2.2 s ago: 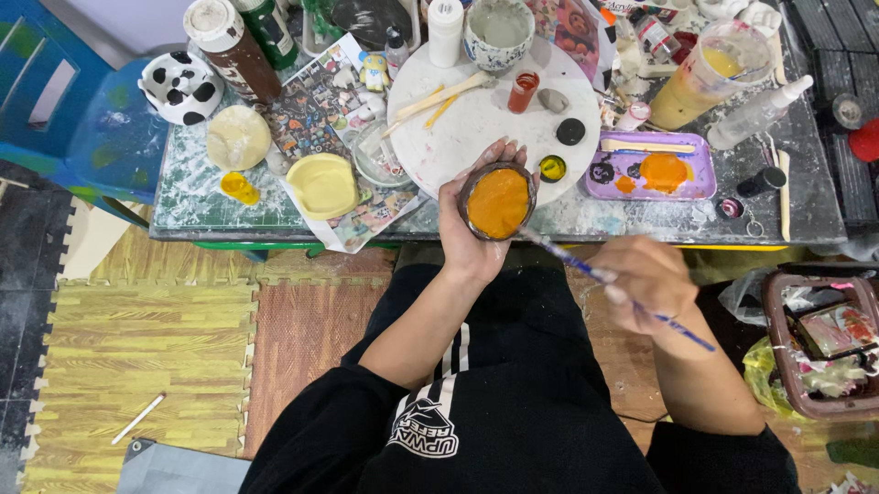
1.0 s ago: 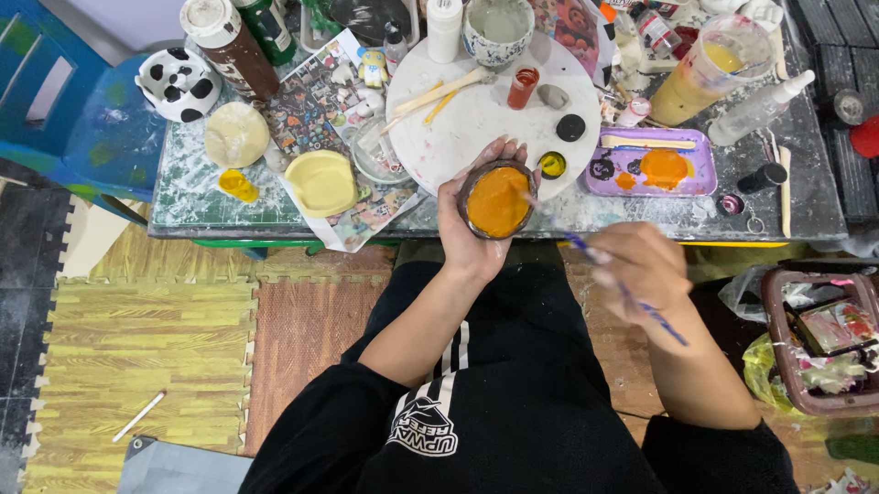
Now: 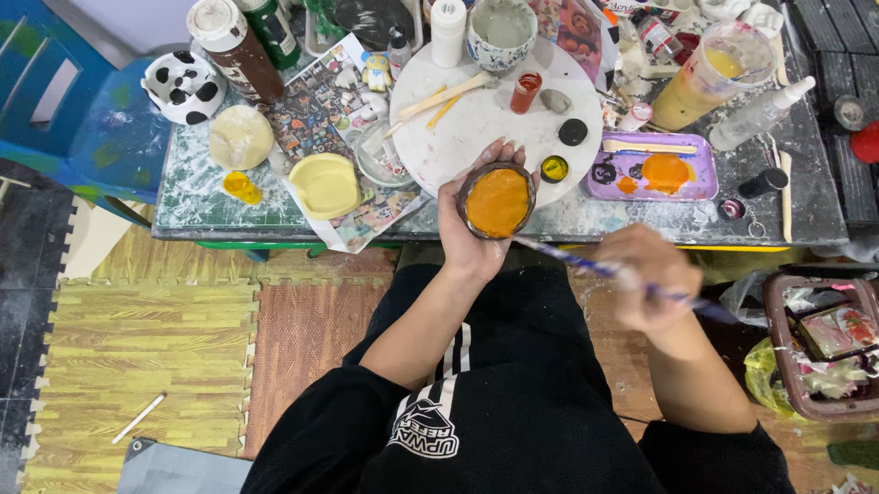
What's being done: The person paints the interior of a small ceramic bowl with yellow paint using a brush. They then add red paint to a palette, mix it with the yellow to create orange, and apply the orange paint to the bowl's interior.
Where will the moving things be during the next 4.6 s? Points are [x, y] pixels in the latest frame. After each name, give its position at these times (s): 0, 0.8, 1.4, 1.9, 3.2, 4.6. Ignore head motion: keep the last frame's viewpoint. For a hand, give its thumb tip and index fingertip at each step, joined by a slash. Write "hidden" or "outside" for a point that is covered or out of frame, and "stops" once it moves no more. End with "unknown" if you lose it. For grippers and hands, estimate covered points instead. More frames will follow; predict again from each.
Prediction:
small brown bowl with orange interior: [497, 200] [500, 202] [498, 200] [500, 201] [521, 205] [512, 206]
blue paintbrush: [618, 276] [611, 272] [630, 275] [597, 282] [621, 259] [624, 294]
left hand: [463, 175]/[501, 142] [466, 175]/[507, 145] [466, 174]/[506, 142] [467, 171]/[510, 140] [493, 164]/[545, 132] [480, 172]/[526, 133]
right hand: [616, 256]/[621, 264] [591, 266]/[603, 268] [624, 265]/[639, 276] [586, 270]/[597, 280] [654, 247]/[653, 255] [634, 274]/[617, 276]

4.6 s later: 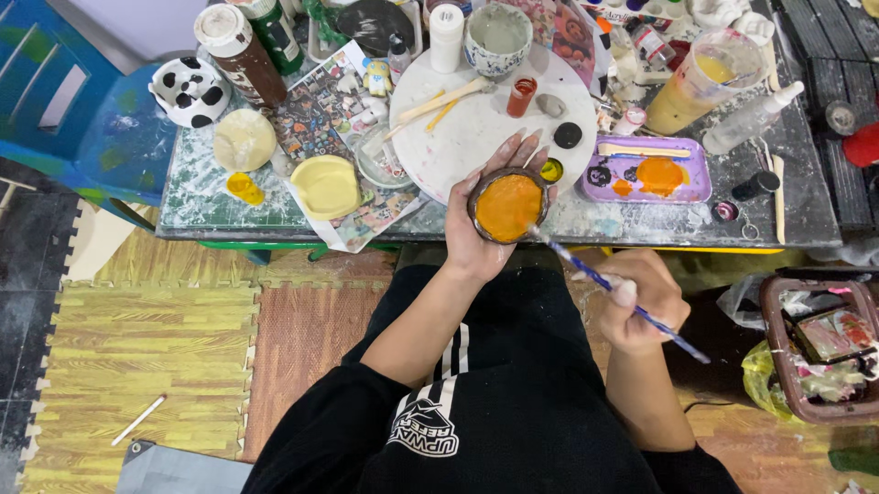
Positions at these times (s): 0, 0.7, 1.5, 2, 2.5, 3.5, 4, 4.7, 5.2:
blue paintbrush: [615, 291] [606, 292] [592, 297] [648, 256] [647, 270] [604, 286] [588, 304] [604, 288] [591, 294]
right hand: [624, 271]/[609, 274] [620, 275]/[603, 269] [600, 279]/[599, 286] [659, 228]/[655, 247] [664, 253]/[655, 264] [591, 278]/[607, 282] [594, 289]/[603, 297] [605, 276]/[607, 282] [605, 270]/[612, 290]

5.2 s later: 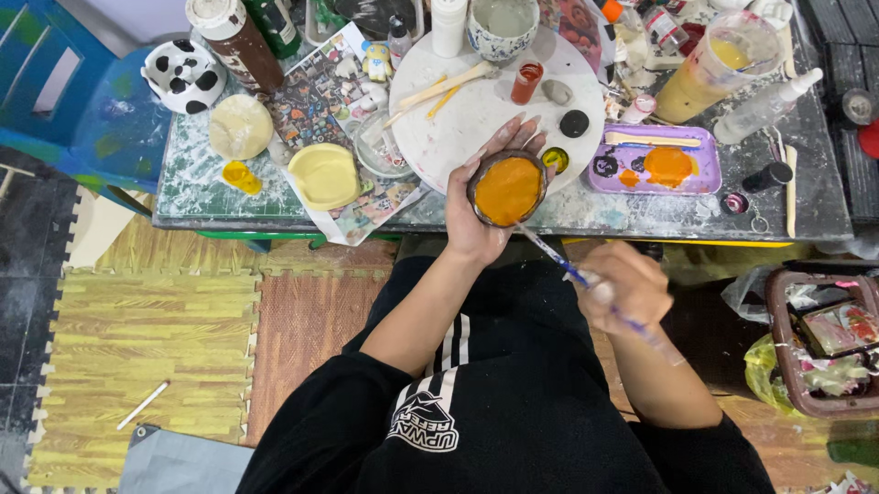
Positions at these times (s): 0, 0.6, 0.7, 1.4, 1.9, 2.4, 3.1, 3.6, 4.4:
small brown bowl with orange interior: [507, 188] [487, 180] [483, 179] [472, 184] [475, 185] [475, 186] [478, 188] [466, 177] [465, 149]
blue paintbrush: [593, 288] [678, 196] [674, 190] [567, 251] [586, 230] [553, 251] [654, 230] [736, 213] [732, 202]
left hand: [473, 159]/[519, 120] [447, 149]/[505, 113] [447, 150]/[500, 114] [439, 156]/[483, 119] [440, 158]/[484, 121] [440, 160]/[483, 123] [448, 160]/[490, 128] [429, 153]/[471, 127] [412, 110]/[428, 95]
right hand: [609, 264]/[615, 285] [733, 202]/[724, 196] [728, 200]/[714, 193] [555, 247]/[559, 245] [593, 217]/[588, 225] [548, 251]/[554, 247] [696, 229]/[673, 221] [763, 220]/[752, 219] [768, 220]/[760, 229]

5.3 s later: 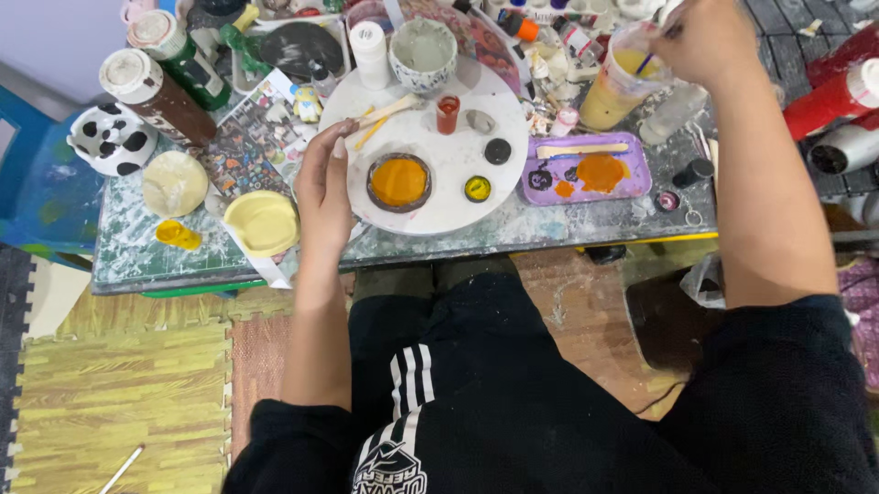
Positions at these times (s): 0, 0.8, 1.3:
left hand: [341, 148]/[351, 127] [437, 125]/[423, 86] [446, 132]/[433, 111]
right hand: [662, 48]/[677, 38] [668, 32]/[684, 21] [664, 16]/outside

